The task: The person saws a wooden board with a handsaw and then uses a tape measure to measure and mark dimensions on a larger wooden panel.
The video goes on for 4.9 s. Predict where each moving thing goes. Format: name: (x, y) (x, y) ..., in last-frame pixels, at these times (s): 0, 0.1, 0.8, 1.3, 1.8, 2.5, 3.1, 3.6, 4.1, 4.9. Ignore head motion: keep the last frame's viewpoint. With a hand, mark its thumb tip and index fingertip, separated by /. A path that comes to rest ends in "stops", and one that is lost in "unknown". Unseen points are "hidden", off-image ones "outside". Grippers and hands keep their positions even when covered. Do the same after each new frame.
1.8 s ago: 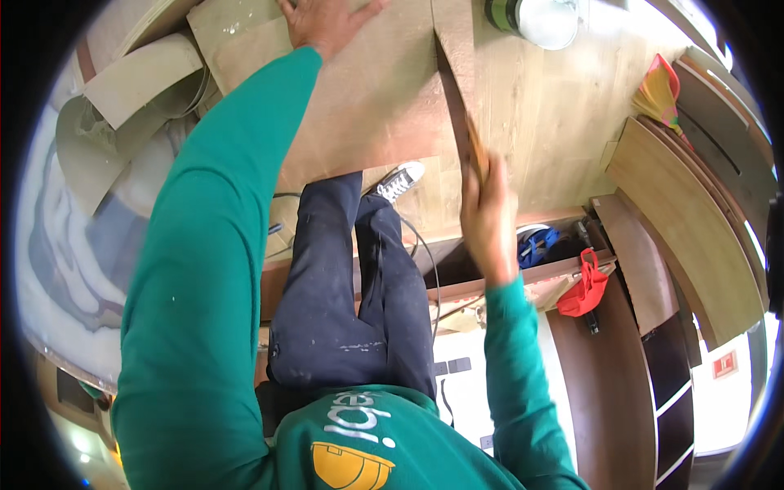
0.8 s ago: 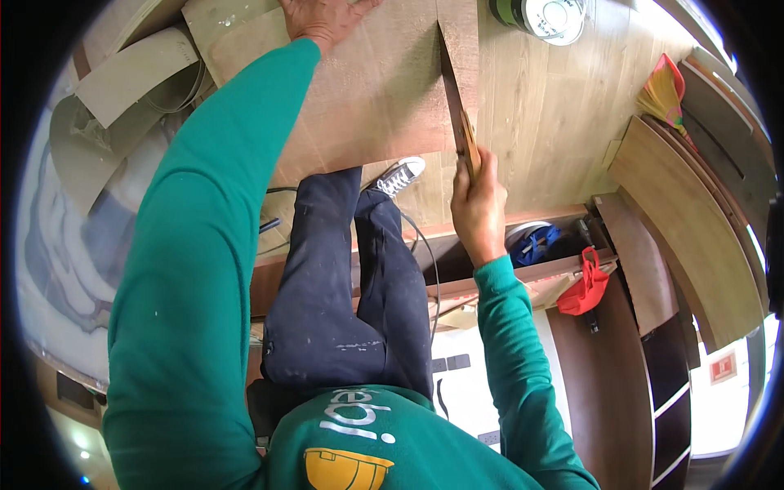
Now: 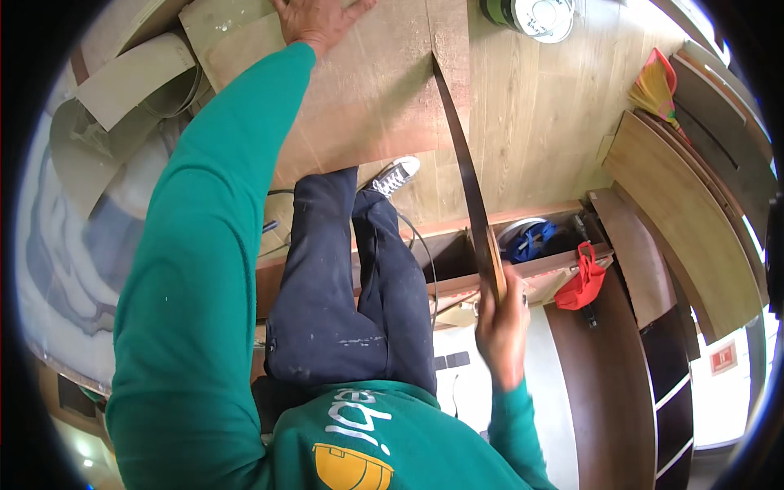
handsaw with wooden handle: (472, 190) (480, 212) (468, 168) (450, 51) (473, 147) (483, 185) (483, 189) (479, 177) (470, 152) (473, 151)
square plywood board: (345, 76) (345, 76) (345, 77) (334, 61) (338, 42) (334, 49) hidden hidden (337, 49) (336, 51)
right hand: (489, 286)/(502, 261) (497, 328)/(507, 304) (481, 246)/(494, 225) (457, 92)/(468, 88) (487, 238)/(500, 212) (510, 313)/(519, 289) (502, 305)/(515, 279) (500, 293)/(511, 270) (487, 251)/(502, 227) (489, 237)/(499, 221)

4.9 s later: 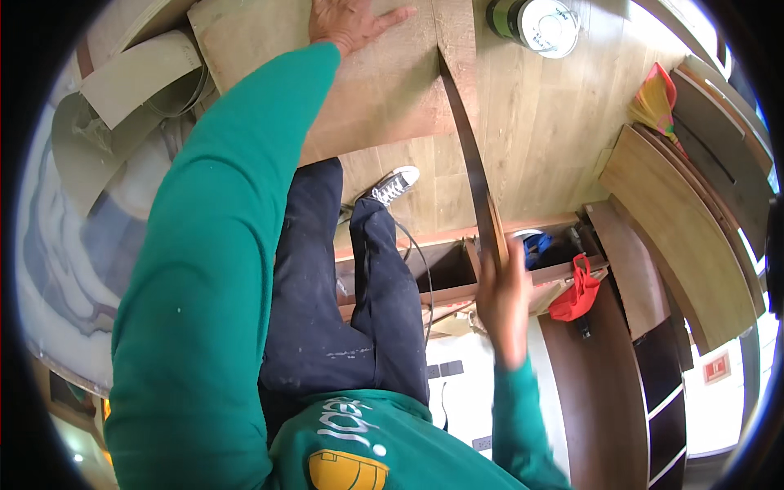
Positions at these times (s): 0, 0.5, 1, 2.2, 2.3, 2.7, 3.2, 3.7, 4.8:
handsaw with wooden handle: (475, 165) (482, 207) (481, 205) (477, 195) (474, 178) (479, 212) (471, 188) (464, 148) (458, 138)
right hand: (487, 251)/(498, 235) (500, 319)/(512, 297) (495, 321)/(510, 299) (491, 288)/(503, 270) (484, 252)/(495, 235) (491, 316)/(505, 292) (482, 275)/(495, 255) (476, 218)/(486, 202) (471, 196)/(480, 182)

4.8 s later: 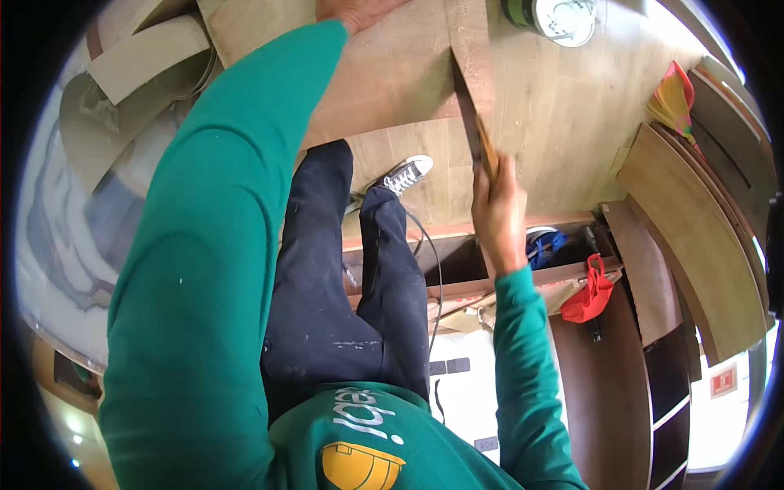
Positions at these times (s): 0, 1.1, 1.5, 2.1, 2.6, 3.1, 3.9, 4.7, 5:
handsaw with wooden handle: (470, 120) (469, 120) (487, 185) (480, 174) (489, 215) (487, 221) (486, 203) (467, 124) (479, 216)
right hand: (484, 181)/(493, 167) (477, 178)/(489, 159) (498, 262)/(508, 243) (489, 245)/(501, 227) (504, 308)/(515, 288) (502, 320)/(515, 298) (501, 284)/(511, 263) (475, 174)/(484, 157) (489, 304)/(501, 284)

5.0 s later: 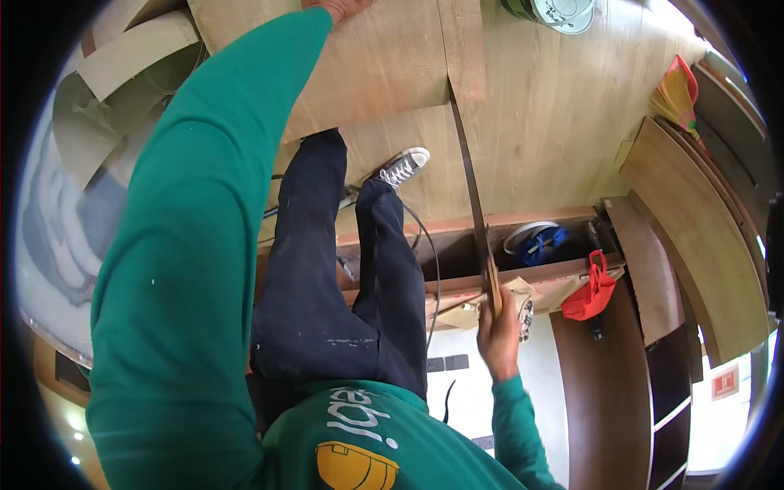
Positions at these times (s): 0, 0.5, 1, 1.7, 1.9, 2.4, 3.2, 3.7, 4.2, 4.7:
handsaw with wooden handle: (475, 208) (462, 130) (462, 124) (461, 122) (468, 195) (448, 220) (463, 247) (558, 354) hidden hidden
square plywood board: (342, 33) (338, 34) (338, 35) (337, 37) (345, 37) (319, 19) outside hidden outside (346, 489)
left hand: outside outside outside outside outside (441, 109)/(441, 83) (636, 236)/(590, 179) unknown
right hand: (486, 299)/(498, 279) (467, 196)/(480, 177) (469, 191)/(481, 173) (469, 165)/(477, 150) (480, 257)/(487, 242) (440, 304)/(447, 293) (455, 319)/(462, 306) (548, 356)/(598, 316) (630, 309)/(646, 269) (546, 434)/(558, 402)

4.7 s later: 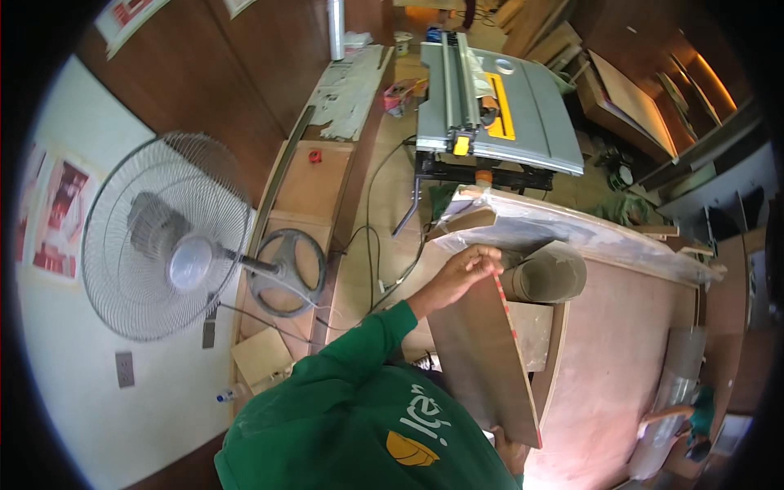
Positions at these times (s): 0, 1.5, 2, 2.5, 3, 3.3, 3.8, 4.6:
handsaw with wooden handle: hidden (456, 280) (460, 271) (440, 258) (407, 243) (418, 251) (413, 255) (405, 244)
square plywood board: (484, 349) (356, 167) (350, 147) (336, 156) (315, 165) (322, 192) (336, 215) (329, 202)
left hand: (486, 263)/(490, 264) (337, 94)/(334, 113) (362, 86)/(348, 104) (359, 98)/(353, 114) (384, 159)/(375, 166) (389, 189)/(385, 192) (376, 250)/(375, 252) (326, 192)/(314, 184)
right hand: (493, 427)/(497, 423) (458, 291)/(455, 283) (464, 282)/(461, 275) (439, 271)/(440, 263) (419, 274)/(422, 266) (432, 279)/(433, 272) (431, 276)/(431, 272) (424, 263)/(423, 262)

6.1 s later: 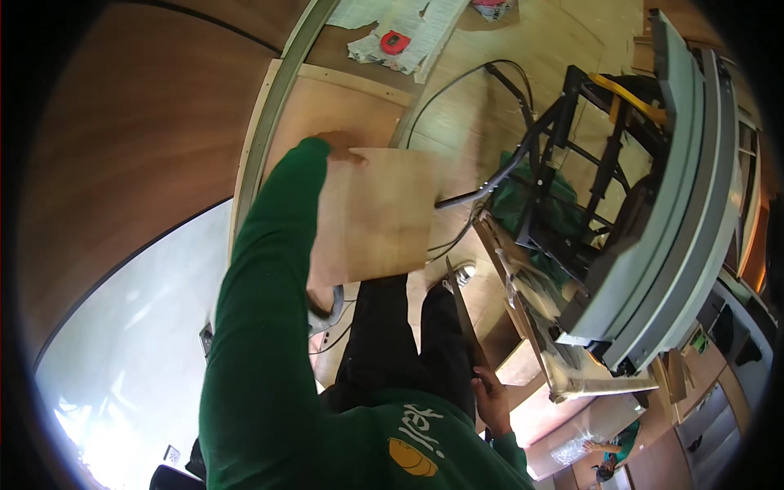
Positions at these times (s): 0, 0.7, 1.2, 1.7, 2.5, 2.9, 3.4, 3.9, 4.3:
handsaw with wooden handle: (467, 325) (486, 334) (484, 336) (482, 338) (469, 325) (465, 326) (466, 338) (472, 341) (474, 338)
square plywood board: (368, 214) (359, 170) (372, 171) (374, 162) (328, 145) stops
left hand: (363, 165)/(349, 149) (319, 223)/(330, 227) (351, 217)/(362, 227) (370, 223)/(385, 227) (371, 159)/(379, 157) (369, 193)/(376, 191) (385, 229)/(390, 222) (365, 179)/(373, 178) (362, 171)/(366, 175)
right hand: (475, 381)/(477, 370) (493, 388)/(494, 378) (495, 387)/(496, 378) (493, 387)/(494, 378) (484, 383)/(484, 373) (476, 383)/(477, 372) (478, 391)/(478, 380) (486, 394)/(486, 382) (487, 391)/(486, 379)

